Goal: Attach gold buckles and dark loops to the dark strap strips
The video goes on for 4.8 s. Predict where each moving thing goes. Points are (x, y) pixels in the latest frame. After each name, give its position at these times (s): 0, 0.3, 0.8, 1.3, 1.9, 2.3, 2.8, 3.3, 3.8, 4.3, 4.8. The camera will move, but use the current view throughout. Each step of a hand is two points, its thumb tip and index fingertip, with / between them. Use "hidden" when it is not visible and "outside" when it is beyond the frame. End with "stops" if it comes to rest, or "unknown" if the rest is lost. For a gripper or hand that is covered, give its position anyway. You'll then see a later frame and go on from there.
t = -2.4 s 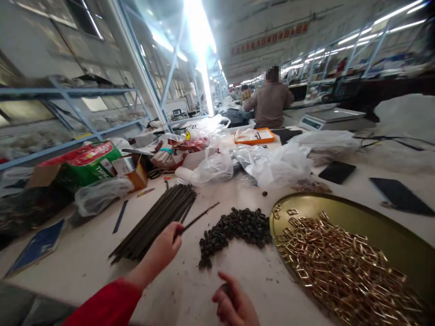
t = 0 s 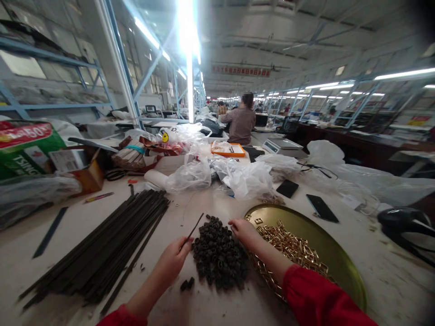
dark strap strip: (188, 238) (176, 258) (170, 266) (170, 278) outside outside outside outside outside outside (201, 325)
small dark loop: hidden hidden hidden (206, 217) (212, 310) (222, 310) (218, 325) outside outside outside outside
left hand: (193, 240)/(196, 244) (174, 259)/(180, 272) (173, 273)/(176, 267) (171, 286)/(178, 283) outside outside outside outside outside outside (217, 325)/outside
right hand: (233, 226)/(228, 225) (232, 235)/(230, 234) (232, 208)/(232, 206) (206, 222)/(206, 223) (210, 318)/(208, 313) (222, 311)/(218, 300) (219, 322)/(215, 312) outside (243, 299)/(240, 298) (263, 265)/(262, 268) outside

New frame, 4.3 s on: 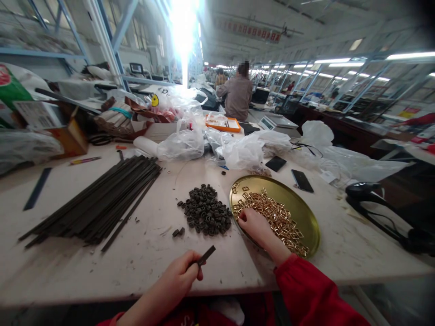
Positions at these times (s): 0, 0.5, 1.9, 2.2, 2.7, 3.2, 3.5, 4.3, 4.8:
dark strap strip: (201, 262) (186, 253) (185, 261) (186, 260) (187, 263) stops
small dark loop: (199, 264) (182, 257) (180, 266) (180, 267) (181, 270) stops
gold buckle: hidden (202, 259) (195, 264) (193, 265) (196, 269) (195, 266) (196, 271) (197, 266) (198, 266)
left hand: (198, 267)/(201, 276) (199, 253)/(196, 261) (195, 264)/(194, 270) (193, 265)/(190, 273) (194, 270)/(194, 274) stops
right hand: (242, 219)/(241, 221) (199, 262)/(204, 264) (194, 261)/(196, 252) (194, 263)/(196, 261) (195, 267)/(197, 259) (195, 266)/(197, 259) (193, 276)/(192, 269) (195, 272)/(186, 262) (196, 270)/(190, 260)

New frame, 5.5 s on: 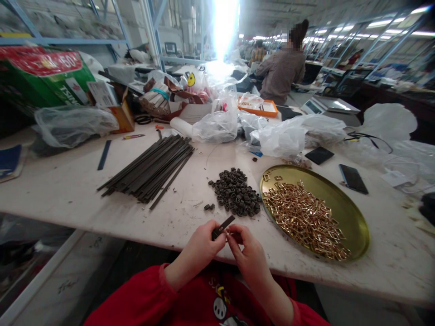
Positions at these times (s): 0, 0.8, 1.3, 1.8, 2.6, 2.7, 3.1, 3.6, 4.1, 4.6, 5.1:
dark strap strip: (220, 229) (218, 227) (218, 228) (221, 229) (220, 229) (220, 229) (221, 228) (227, 234) (226, 236) (225, 235) (223, 239)
left hand: (225, 234)/(223, 238) (225, 232)/(224, 236) (226, 232)/(225, 236) (227, 234)/(227, 235) (227, 233)/(225, 235) (227, 234)/(225, 237) (227, 232)/(226, 238) (228, 238)/(229, 248) (228, 240)/(230, 245) (226, 239)/(226, 242) (224, 242)/(221, 247)
right hand: (230, 236)/(227, 232) (227, 240)/(227, 243) (230, 238)/(223, 240) (231, 238)/(226, 241) (231, 237)/(227, 238) (231, 238)/(227, 242) (232, 235)/(233, 235) (236, 232)/(236, 228) (229, 237)/(228, 234) (228, 236)/(228, 234) (232, 240)/(231, 240)

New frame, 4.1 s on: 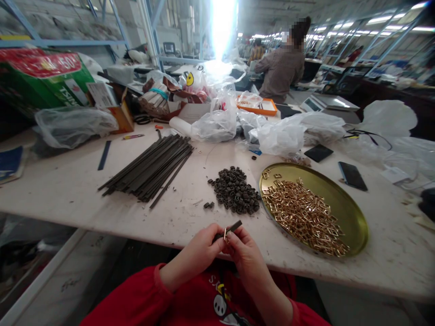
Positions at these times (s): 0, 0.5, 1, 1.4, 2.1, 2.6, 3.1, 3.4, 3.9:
dark strap strip: (225, 233) (224, 232) (222, 236) (221, 242) (223, 237) (224, 239) (221, 237) (225, 242) (228, 239)
gold buckle: (226, 235) (226, 236) (225, 235) (223, 246) (225, 237) (226, 238) (226, 235) (230, 239) (229, 237)
left hand: (228, 237)/(229, 242) (225, 236)/(226, 239) (223, 239)/(220, 244) (223, 244)/(219, 249) (224, 239)/(225, 246) (223, 237)/(229, 240) (224, 237)/(228, 236) (222, 241)/(227, 227) (224, 236)/(228, 220)
right hand: (228, 234)/(227, 231) (227, 233)/(227, 231) (231, 237)/(230, 237) (227, 251)/(227, 249) (228, 239)/(230, 239) (231, 243)/(224, 238) (231, 247)/(226, 238) (234, 237)/(232, 231) (235, 236)/(232, 228)

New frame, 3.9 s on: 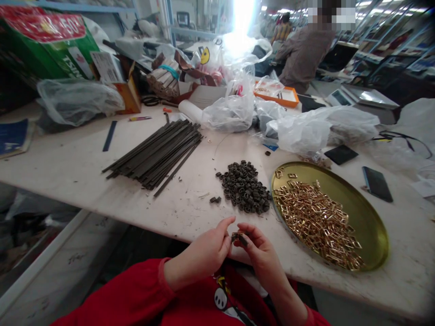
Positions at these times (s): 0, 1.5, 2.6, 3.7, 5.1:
dark strap strip: (234, 239) (233, 242) (231, 264) (229, 259) (230, 255)
left hand: (231, 236)/(236, 219) (229, 241)/(234, 223) (239, 244)/(239, 257) (231, 242)/(237, 233) (228, 239)/(232, 238)
right hand: (242, 236)/(239, 227) (239, 245)/(238, 232) (249, 254)/(246, 249) (240, 255)/(234, 250) (240, 241)/(234, 235)

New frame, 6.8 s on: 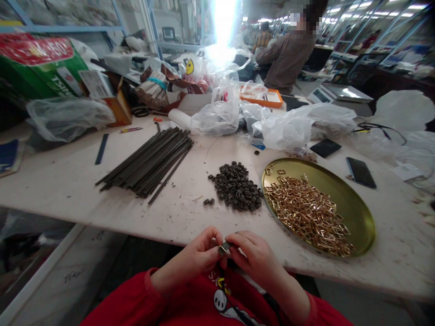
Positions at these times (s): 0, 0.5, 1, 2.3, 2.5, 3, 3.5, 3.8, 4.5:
dark strap strip: (224, 261) (225, 260) (225, 261) (224, 262) (223, 261) (225, 264) (228, 266) stops
gold buckle: (224, 249) (227, 249) (227, 249) (227, 246) (224, 243) (225, 249) (228, 256) (231, 260) (231, 253)
left hand: (230, 246)/(222, 249) (230, 247)/(223, 249) (231, 248)/(225, 251) (228, 248)/(222, 250) (227, 245)/(221, 247) (232, 253)/(225, 257) (229, 262)/(229, 263) (230, 267)/(229, 269) (228, 257)/(228, 261)
right hand: (229, 247)/(223, 246) (228, 246)/(231, 246) (230, 254)/(229, 250) (228, 247)/(231, 250) (227, 249)/(223, 251) (234, 257)/(232, 257) (233, 251)/(235, 261) (234, 256)/(237, 263) (234, 252)/(232, 256)

